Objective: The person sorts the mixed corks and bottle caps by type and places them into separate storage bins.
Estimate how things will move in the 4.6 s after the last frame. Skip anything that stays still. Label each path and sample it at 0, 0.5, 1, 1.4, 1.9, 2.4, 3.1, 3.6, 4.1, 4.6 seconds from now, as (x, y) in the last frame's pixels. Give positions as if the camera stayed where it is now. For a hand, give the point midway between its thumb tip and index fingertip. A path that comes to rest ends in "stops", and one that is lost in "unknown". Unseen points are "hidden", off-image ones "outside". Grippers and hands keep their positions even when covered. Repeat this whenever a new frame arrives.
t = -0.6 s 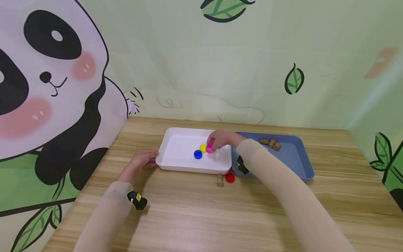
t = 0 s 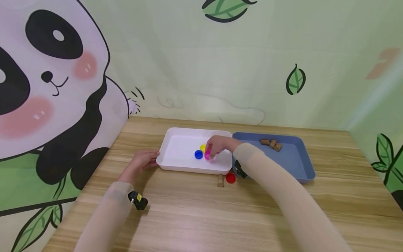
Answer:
right hand: (205, 153) (206, 155) (207, 155) (210, 149) (214, 142) (222, 147) (233, 169) (229, 177) (229, 178) (225, 178)

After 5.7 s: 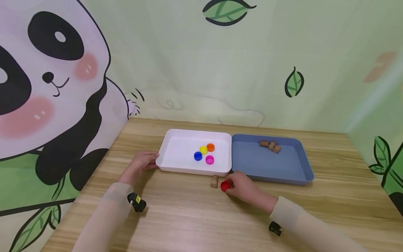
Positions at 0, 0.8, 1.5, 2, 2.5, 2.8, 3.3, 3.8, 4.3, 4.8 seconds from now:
red bottle cap: (225, 185) (228, 176) (230, 145) (227, 131) (215, 120) (210, 117) (204, 122) (201, 132) (195, 142) (197, 146)
right hand: (222, 183) (224, 174) (227, 146) (223, 133) (213, 122) (209, 119) (203, 123) (199, 132) (194, 141) (196, 145)

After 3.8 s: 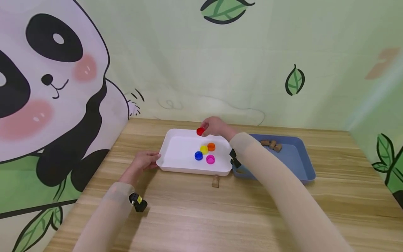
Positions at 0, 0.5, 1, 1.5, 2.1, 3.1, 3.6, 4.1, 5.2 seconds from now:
red bottle cap: (201, 132) (195, 142) (198, 146) (196, 146) stops
right hand: (199, 132) (194, 141) (197, 144) (195, 145) (195, 145) (196, 143) (199, 136) (210, 131) (219, 175)

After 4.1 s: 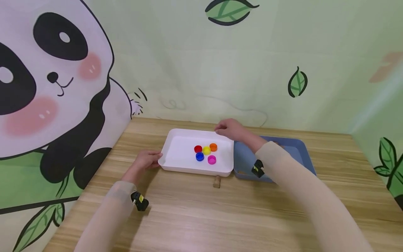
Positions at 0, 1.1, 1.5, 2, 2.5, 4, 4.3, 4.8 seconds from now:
tan cork stopper: (217, 182) (217, 182) (217, 182) (217, 182) (216, 184) (227, 184) (239, 182) (258, 168)
right hand: (212, 132) (220, 175) (217, 176) (215, 177) (213, 182) (224, 179) (234, 177) (253, 164)

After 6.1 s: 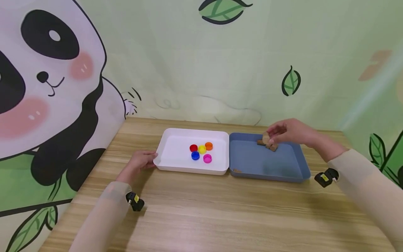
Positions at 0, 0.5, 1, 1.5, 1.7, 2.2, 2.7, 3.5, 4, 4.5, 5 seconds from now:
tan cork stopper: (266, 139) (264, 132) (256, 135) (252, 141) (252, 143) (252, 149) (252, 151) stops
right hand: (260, 136) (257, 130) (250, 133) (246, 140) (246, 142) (246, 147) (247, 149) (248, 149) (250, 146) (260, 133) (267, 159)

